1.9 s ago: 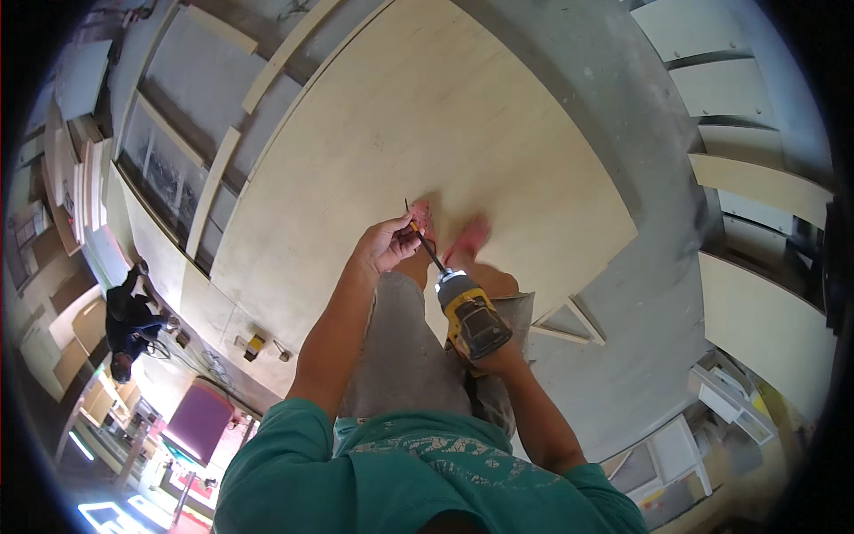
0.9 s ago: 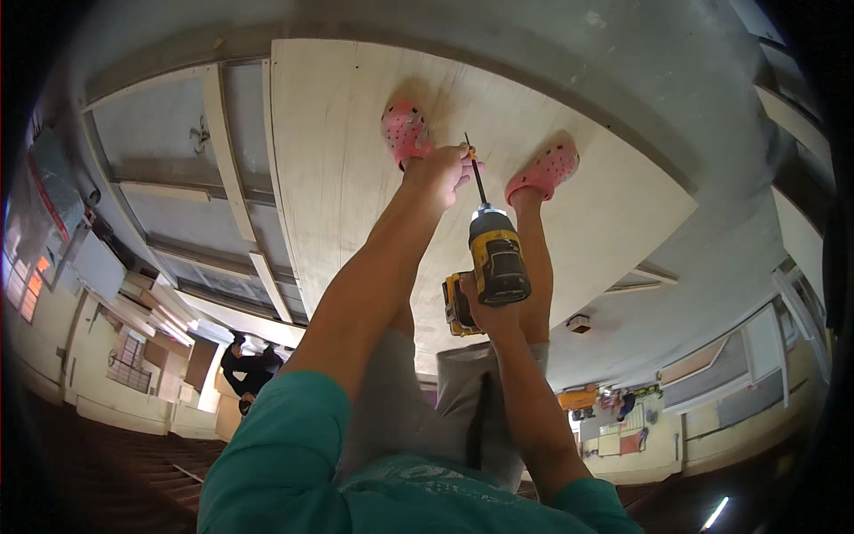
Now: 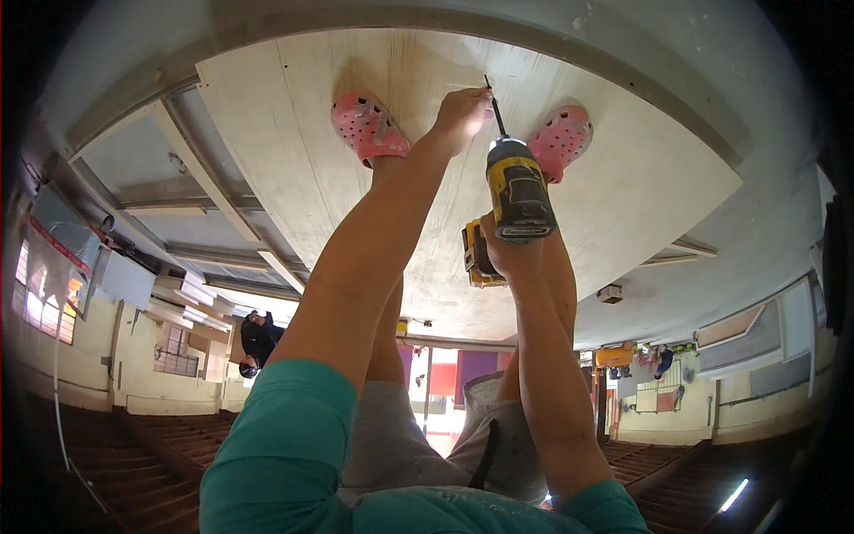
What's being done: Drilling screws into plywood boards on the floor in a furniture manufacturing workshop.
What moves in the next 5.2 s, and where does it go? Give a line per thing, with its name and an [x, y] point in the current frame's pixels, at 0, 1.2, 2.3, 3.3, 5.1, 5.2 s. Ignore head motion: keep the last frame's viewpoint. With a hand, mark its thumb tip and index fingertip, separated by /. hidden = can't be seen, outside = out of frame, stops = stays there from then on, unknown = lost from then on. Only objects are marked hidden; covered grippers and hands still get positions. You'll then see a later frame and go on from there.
yellow and black cordless impact driver: [516, 191] [518, 188] [516, 140] [729, 344] [327, 347] [327, 348]
left hand: [491, 97]/[495, 96] [497, 132]/[495, 123] [538, 146]/[516, 122] [402, 333]/[383, 296] [460, 412]/[463, 404] [454, 410]/[457, 402]
right hand: [483, 217]/[498, 198] [488, 209]/[503, 180] [487, 183]/[499, 154] [685, 327]/[678, 346] [332, 351]/[330, 348] [331, 352]/[329, 349]

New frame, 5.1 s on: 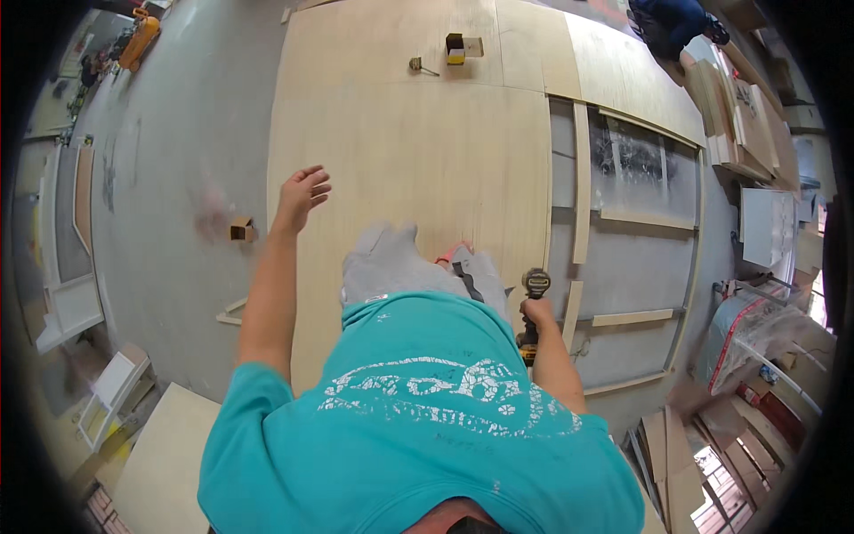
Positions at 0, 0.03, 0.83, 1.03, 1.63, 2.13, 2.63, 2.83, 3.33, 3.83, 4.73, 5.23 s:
yellow and black cordless impact driver: [535, 286] [539, 276] [507, 104] [489, 108] [490, 114] [486, 108] [486, 102] [486, 100] [488, 99] [485, 100] [545, 31] [576, 18]
bunch of black screws: hidden hidden hidden hidden hidden hidden hidden hidden hidden [437, 51] [489, 27] [493, 63]
left hand: [317, 172]/[319, 168] [329, 162]/[330, 158] [442, 56]/[444, 57] [444, 55]/[448, 54] [442, 64]/[441, 58] [445, 60]/[442, 51] [446, 62]/[443, 50] [445, 61]/[442, 54] [445, 58]/[441, 55] [435, 49]/[436, 47] [487, 26]/[489, 30] [547, 42]/[547, 50]
right hand: [522, 309]/[523, 310] [526, 300]/[527, 301] [507, 103]/[512, 106] [479, 108]/[484, 108] [483, 113]/[486, 117] [481, 107]/[484, 110] [484, 101]/[487, 104] [484, 99]/[488, 101] [485, 99]/[489, 100] [481, 101]/[486, 100] [528, 35]/[528, 34] [557, 33]/[565, 28]

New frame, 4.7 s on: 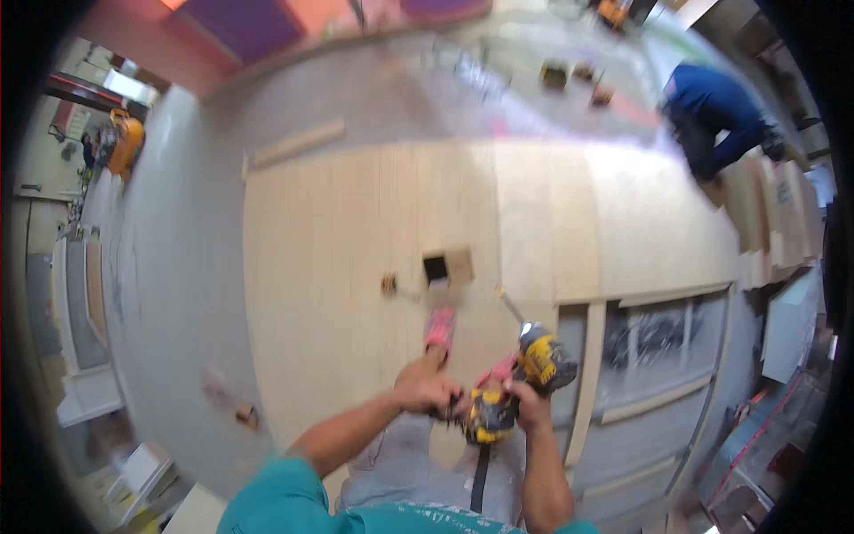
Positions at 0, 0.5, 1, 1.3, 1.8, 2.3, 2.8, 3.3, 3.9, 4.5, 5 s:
yellow and black cordless impact driver: [543, 362] [546, 506] outside outside outside outside outside outside outside stops
bunch of black screws: [447, 407] [430, 514] outside outside outside outside outside outside outside outside outside
left hand: [443, 412]/[447, 410] outside outside outside outside outside outside outside outside outside outside
right hand: [512, 386]/[517, 367] [501, 533]/[525, 510] outside outside outside outside outside outside outside outside outside

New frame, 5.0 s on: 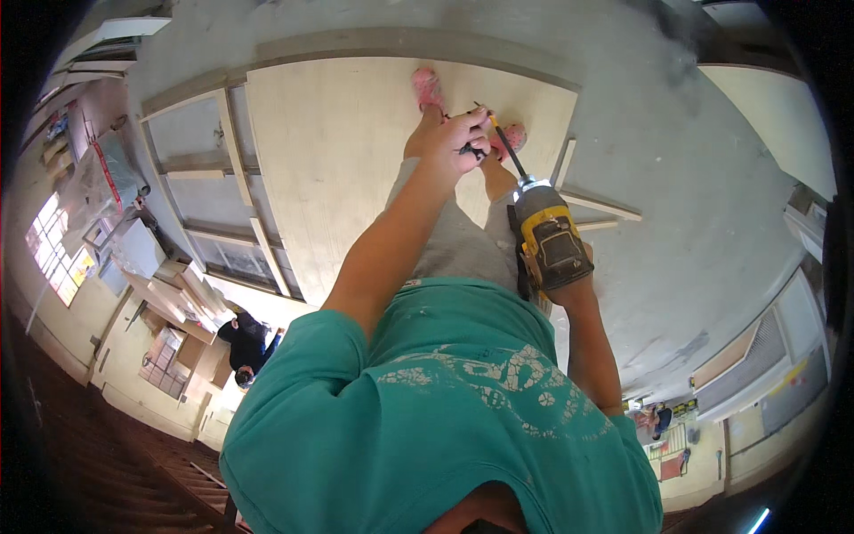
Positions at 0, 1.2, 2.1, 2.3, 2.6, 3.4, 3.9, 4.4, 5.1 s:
yellow and black cordless impact driver: [550, 238] [489, 141] [484, 130] [478, 128] [479, 120] [473, 118] [472, 117] [459, 110] [451, 175]
bunch of black screws: [470, 150] [474, 110] [448, 117] [440, 120] [459, 105] [450, 108] [449, 106] [451, 74] [491, 123]
black screw: [479, 105] [489, 110] [483, 87] [479, 87] [479, 89] hidden hidden hidden hidden
left hand: [482, 109]/[484, 113] [480, 109]/[483, 112] [460, 103]/[455, 114] [449, 108]/[444, 125] [469, 92]/[461, 108] [455, 101]/[454, 108] [456, 99]/[456, 105] [461, 61]/[456, 68] [506, 128]/[500, 135]
right hand: [526, 254]/[535, 234] [466, 148]/[478, 140] [470, 138]/[480, 131] [467, 137]/[476, 129] [462, 140]/[474, 134] [463, 132]/[476, 130] [463, 132]/[475, 128] [457, 122]/[466, 122] [435, 168]/[445, 169]

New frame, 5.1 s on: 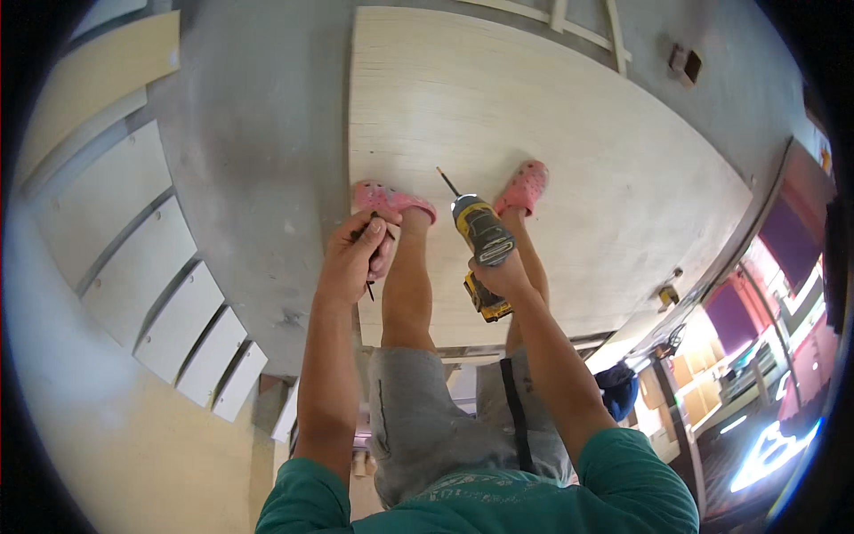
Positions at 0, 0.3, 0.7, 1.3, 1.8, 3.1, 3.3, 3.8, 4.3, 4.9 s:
yellow and black cordless impact driver: [483, 231] [560, 242] [607, 281] [631, 263] [639, 265] [444, 182] [459, 167] [507, 147] [459, 123] [463, 136]
bunch of black screws: [366, 251] [444, 221] [507, 194] [544, 184] [543, 183] [415, 97] [432, 87] [467, 79] [421, 73] [434, 80]
black screw: [390, 234] [471, 173] [514, 150] [549, 135] [546, 134] [428, 90] [447, 85] [480, 77] [435, 72] [447, 79]
left hand: [374, 220]/[390, 221] [461, 192]/[467, 175] [522, 154]/[507, 141] [558, 137]/[558, 139] [555, 136]/[557, 139] [425, 96]/[432, 102] [444, 88]/[451, 98] [475, 79]/[481, 88] [434, 75]/[439, 81] [446, 83]/[451, 90]
right hand: [467, 260]/[473, 237] [541, 269]/[545, 254] [585, 298]/[590, 285] [616, 291]/[617, 276] [621, 291]/[619, 276] [423, 201]/[441, 180] [423, 186]/[441, 168] [476, 163]/[487, 147] [440, 139]/[452, 125] [445, 148]/[457, 139]

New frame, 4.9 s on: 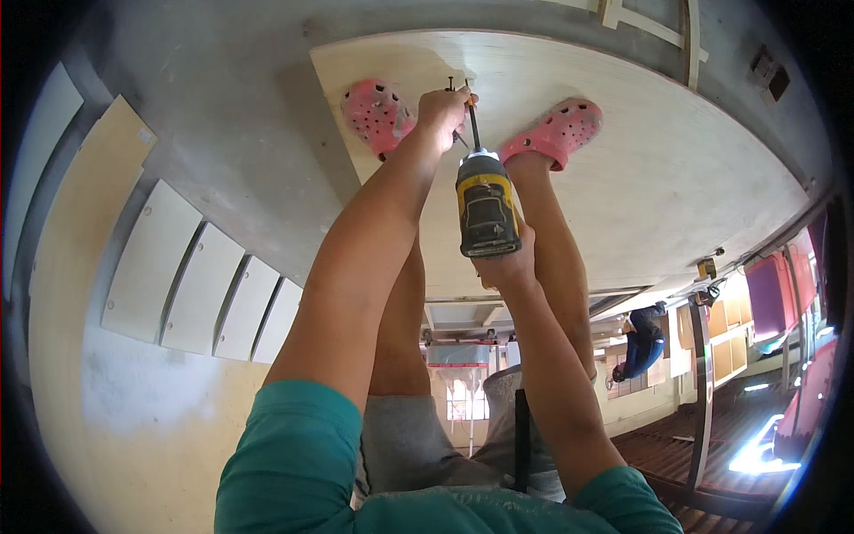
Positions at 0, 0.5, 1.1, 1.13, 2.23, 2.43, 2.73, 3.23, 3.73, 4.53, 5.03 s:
yellow and black cordless impact driver: [486, 206] [484, 191] [489, 173] [485, 171] [478, 150] [479, 148] [470, 147] [455, 172] [444, 176] [454, 172] [473, 150]
bunch of black screws: [450, 87] [445, 77] [425, 187] [422, 185] [443, 145] [443, 142] [433, 139] hidden hidden outside [328, 82]
black screw: [467, 84] [463, 78] [489, 83] [482, 80] [470, 70] [472, 67] hidden hidden hidden hidden [494, 82]
black screw: hidden hidden hidden hidden hidden hidden hidden hidden outside outside [410, 12]
left hand: [466, 89]/[474, 100] [460, 81]/[465, 92] [426, 170]/[436, 185] [429, 167]/[440, 180] [464, 134]/[449, 152] [463, 130]/[450, 149] [456, 125]/[446, 143] [476, 32]/[450, 38] [455, 51]/[441, 52] outside [350, 16]/[365, 13]
right hand: [463, 232]/[480, 204] [459, 222]/[479, 189] [469, 201]/[483, 177] [469, 200]/[483, 176] [458, 185]/[478, 170] [458, 182]/[478, 167] [457, 180]/[477, 162] [447, 200]/[472, 163] [452, 206]/[476, 162] [453, 202]/[479, 161] [465, 180]/[476, 163]

